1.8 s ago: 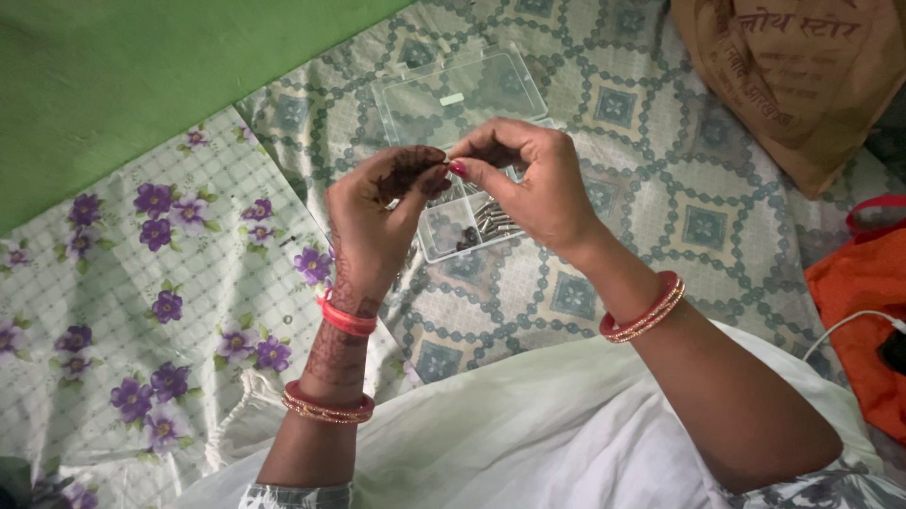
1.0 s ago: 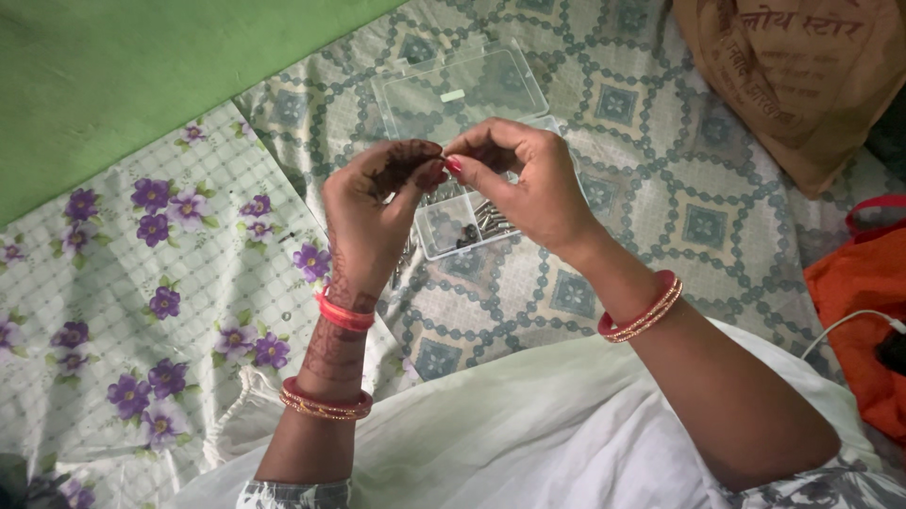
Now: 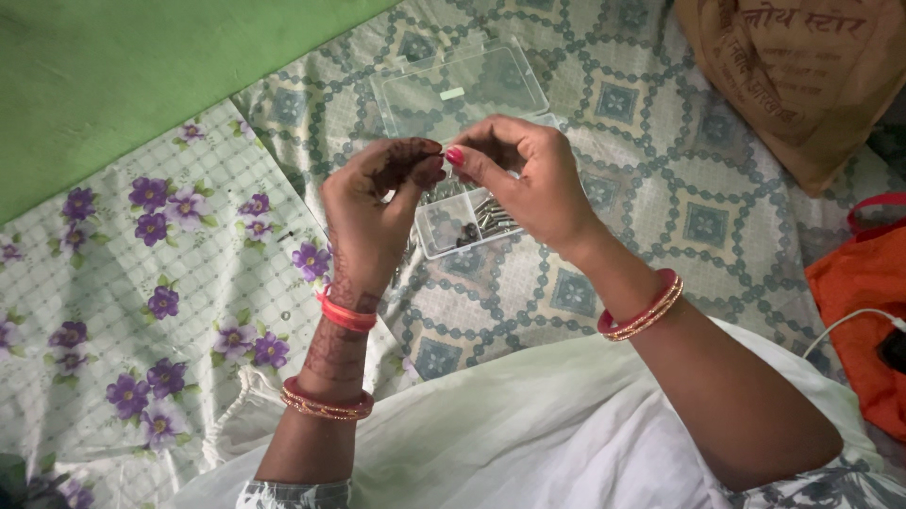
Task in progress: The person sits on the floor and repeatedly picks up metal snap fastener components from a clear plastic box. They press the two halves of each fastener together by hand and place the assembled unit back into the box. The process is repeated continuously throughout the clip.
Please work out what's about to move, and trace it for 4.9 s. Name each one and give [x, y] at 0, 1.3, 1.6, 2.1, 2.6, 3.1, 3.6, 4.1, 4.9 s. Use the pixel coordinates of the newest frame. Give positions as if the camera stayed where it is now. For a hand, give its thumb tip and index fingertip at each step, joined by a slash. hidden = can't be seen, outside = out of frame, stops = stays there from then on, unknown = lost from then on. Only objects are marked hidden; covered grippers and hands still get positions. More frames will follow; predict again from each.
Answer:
small black screw fastener: [443, 153] [557, 153] [560, 150] hidden hidden hidden hidden hidden hidden
dark round metal washer: hidden hidden hidden hidden hidden hidden [391, 200] [455, 182] [271, 233]
small silver screw fastener: hidden hidden hidden hidden hidden hidden [394, 200] [461, 179] [467, 181]
left hand: [431, 165]/[432, 150] [392, 208]/[384, 198] [391, 216]/[385, 203] [390, 235]/[380, 227] [395, 241]/[398, 235] [383, 222]/[377, 217] [388, 196]/[388, 187] [440, 181]/[436, 162] [266, 234]/[264, 223]
right hand: [456, 156]/[451, 153] [565, 152]/[567, 147] [568, 151]/[565, 147] [542, 133]/[544, 113] [484, 190]/[477, 160] [479, 191]/[473, 169] [476, 197]/[470, 174] [472, 189]/[462, 173] [474, 189]/[470, 183]

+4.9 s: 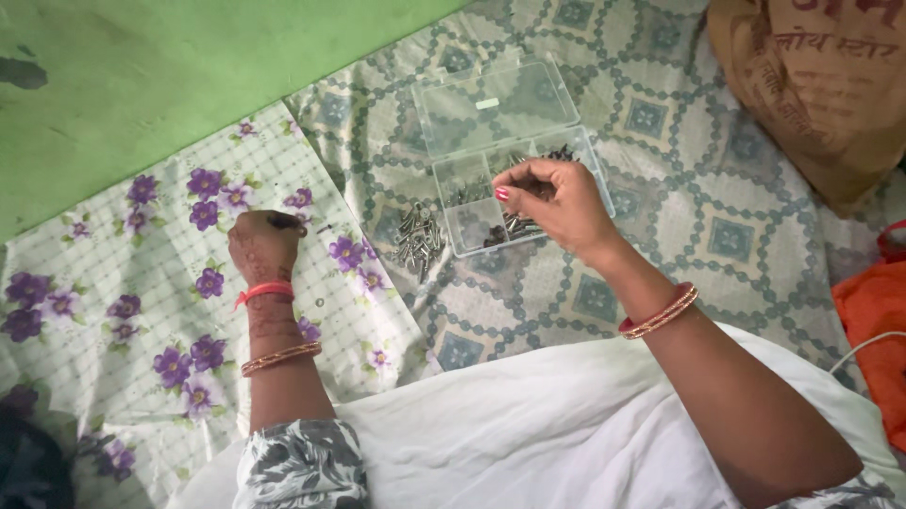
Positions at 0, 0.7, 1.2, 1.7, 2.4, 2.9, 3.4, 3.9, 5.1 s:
dark round metal washer: [302, 226] [311, 245] stops
small silver screw fastener: [495, 185] [495, 190] [494, 189] [493, 188] [490, 190] [490, 170] stops
small silver nut: hidden hidden hidden hidden hidden [458, 166] [486, 167] stops
long silver screw: hidden hidden hidden hidden hidden [416, 187] [437, 186] [439, 186] [445, 188]
left hand: [296, 227]/[295, 217] [412, 237]/[404, 227] [416, 267]/[403, 246] [403, 226]/[391, 219] [393, 220]/[393, 211] [450, 173]/[451, 164] [480, 177]/[474, 167] [479, 177]/[477, 166] [480, 175]/[481, 162]
right hand: [502, 193]/[498, 187] [501, 197]/[496, 188] [500, 196]/[494, 188] [500, 195]/[494, 188] [497, 196]/[491, 191] [498, 184]/[491, 163] [500, 177]/[498, 168] [505, 175]/[499, 164] [503, 170]/[498, 160]

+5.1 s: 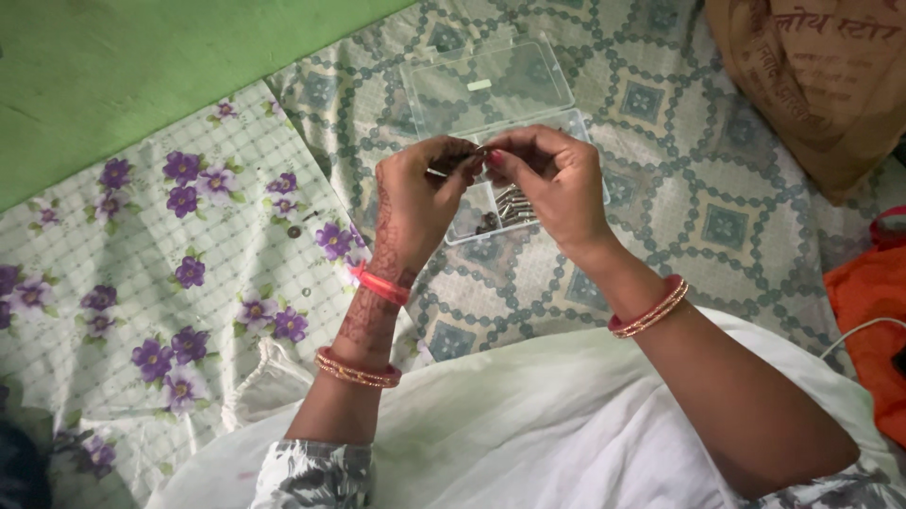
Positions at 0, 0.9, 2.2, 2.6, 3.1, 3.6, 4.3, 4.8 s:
small silver screw fastener: [484, 151] [471, 153] [492, 214] [492, 197] [493, 188] [486, 182] [469, 197] [481, 178]
long silver screw: [437, 173] [419, 177] hidden hidden hidden [422, 195] hidden hidden
left hand: [473, 159]/[474, 146] [463, 158]/[457, 150] [428, 228]/[435, 213] [427, 231]/[427, 224] [427, 236]/[424, 229] [451, 189]/[443, 183] [438, 185]/[439, 177] [445, 185]/[450, 171]
right hand: [497, 154]/[491, 143] [480, 157]/[478, 149] [497, 219]/[496, 209] [497, 203]/[495, 195] [497, 193]/[495, 189] [495, 186]/[486, 182] [479, 204]/[471, 192] [491, 181]/[485, 176]

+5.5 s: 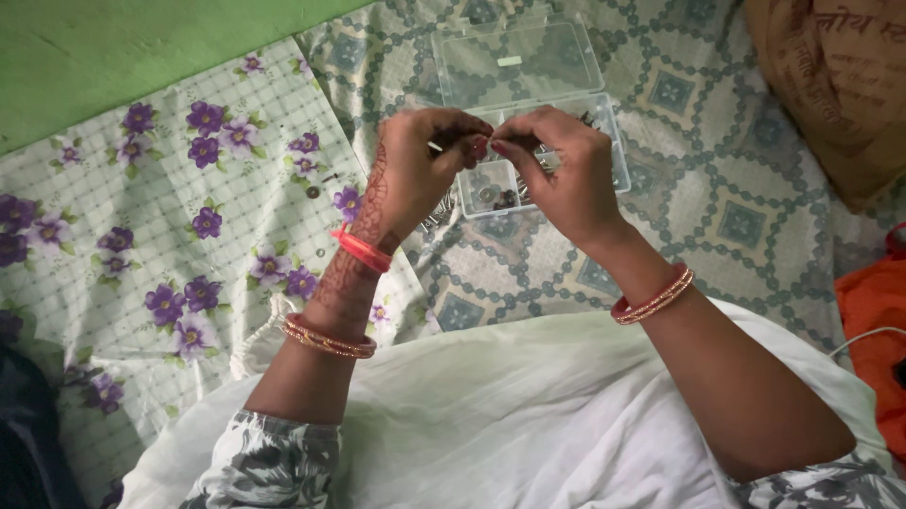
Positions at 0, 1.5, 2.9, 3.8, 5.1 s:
small silver screw fastener: [490, 140] [497, 131] [512, 129] [494, 130] hidden
left hand: [478, 137]/[488, 127] [487, 133]/[487, 118] [431, 176]/[422, 154] [423, 199]/[422, 166] [438, 141]/[438, 132]
right hand: [497, 144]/[503, 133] [505, 136]/[501, 130] [524, 128]/[525, 120] [495, 141]/[498, 131] [511, 147]/[510, 128]

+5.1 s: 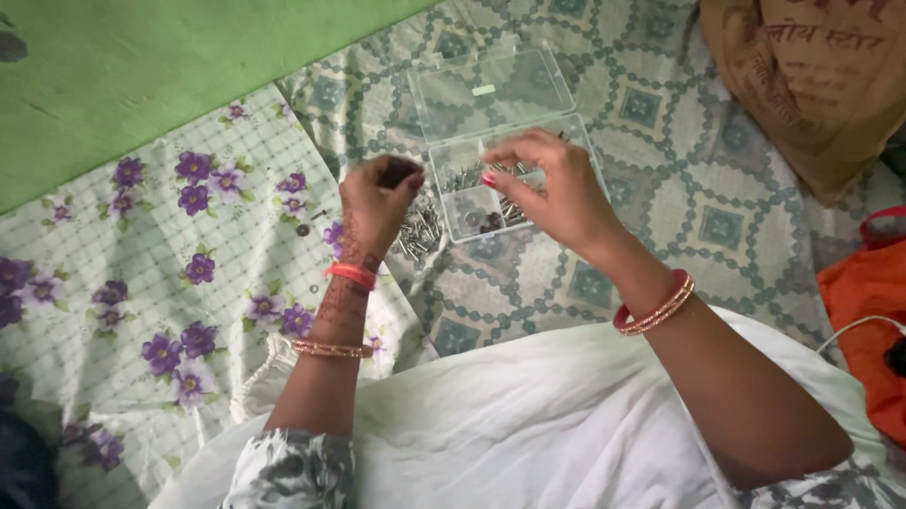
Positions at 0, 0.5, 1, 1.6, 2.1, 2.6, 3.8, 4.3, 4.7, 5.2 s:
small silver screw fastener: [422, 171] [482, 153] [478, 153] [489, 143] [489, 153] [490, 143] [493, 127] [457, 157] [468, 149] [475, 157]
left hand: [420, 174]/[419, 165] [472, 159]/[469, 145] [467, 154]/[466, 142] [466, 160]/[467, 152] [451, 223]/[454, 225] [474, 218]/[472, 226] [483, 157]/[471, 148] [447, 161]/[446, 158] [456, 156]/[451, 153] [465, 161]/[459, 153]
right hand: [490, 177]/[487, 160] [495, 153]/[489, 161] [490, 163]/[486, 154] [501, 148]/[493, 153] [497, 158]/[493, 152] [500, 146]/[493, 142] [510, 130]/[492, 125] [468, 160]/[457, 150] [484, 147]/[476, 136] [489, 159]/[483, 148]

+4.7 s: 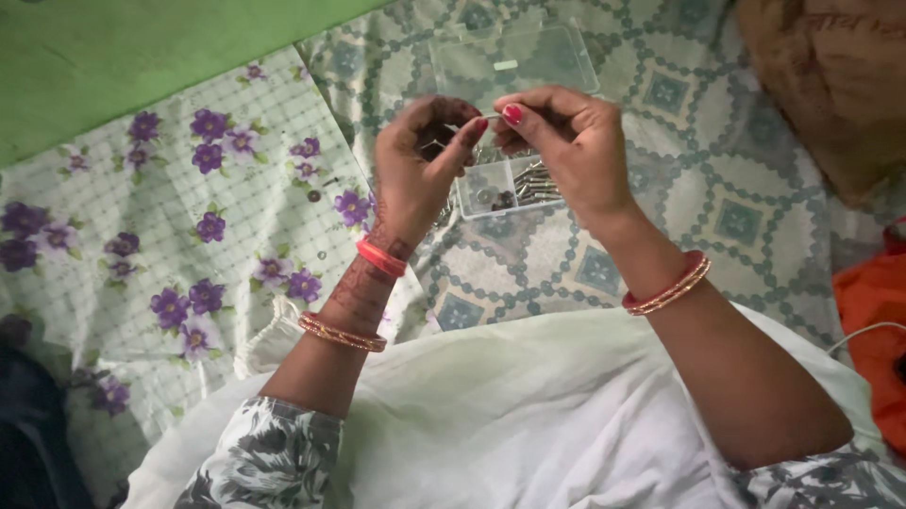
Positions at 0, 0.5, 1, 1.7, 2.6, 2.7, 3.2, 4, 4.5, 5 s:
small silver screw fastener: [493, 116] [500, 124] [504, 128] [504, 131] [500, 127] [502, 125] [497, 129] [505, 130] [495, 137] hidden
left hand: [480, 123]/[475, 120] [489, 128]/[483, 119] [497, 134]/[489, 128] [483, 146]/[491, 121] [480, 131]/[487, 115] [479, 134]/[488, 116] [483, 130]/[485, 113] [412, 208]/[407, 182] [419, 206]/[415, 179] [423, 203]/[415, 189]
right hand: [511, 114]/[503, 102] [514, 127]/[509, 116] [507, 137]/[505, 123] [516, 131]/[514, 122] [514, 128]/[506, 131] [516, 127]/[507, 131] [511, 131]/[504, 125] [510, 124]/[513, 123] [502, 130]/[503, 126] [499, 113]/[499, 104]

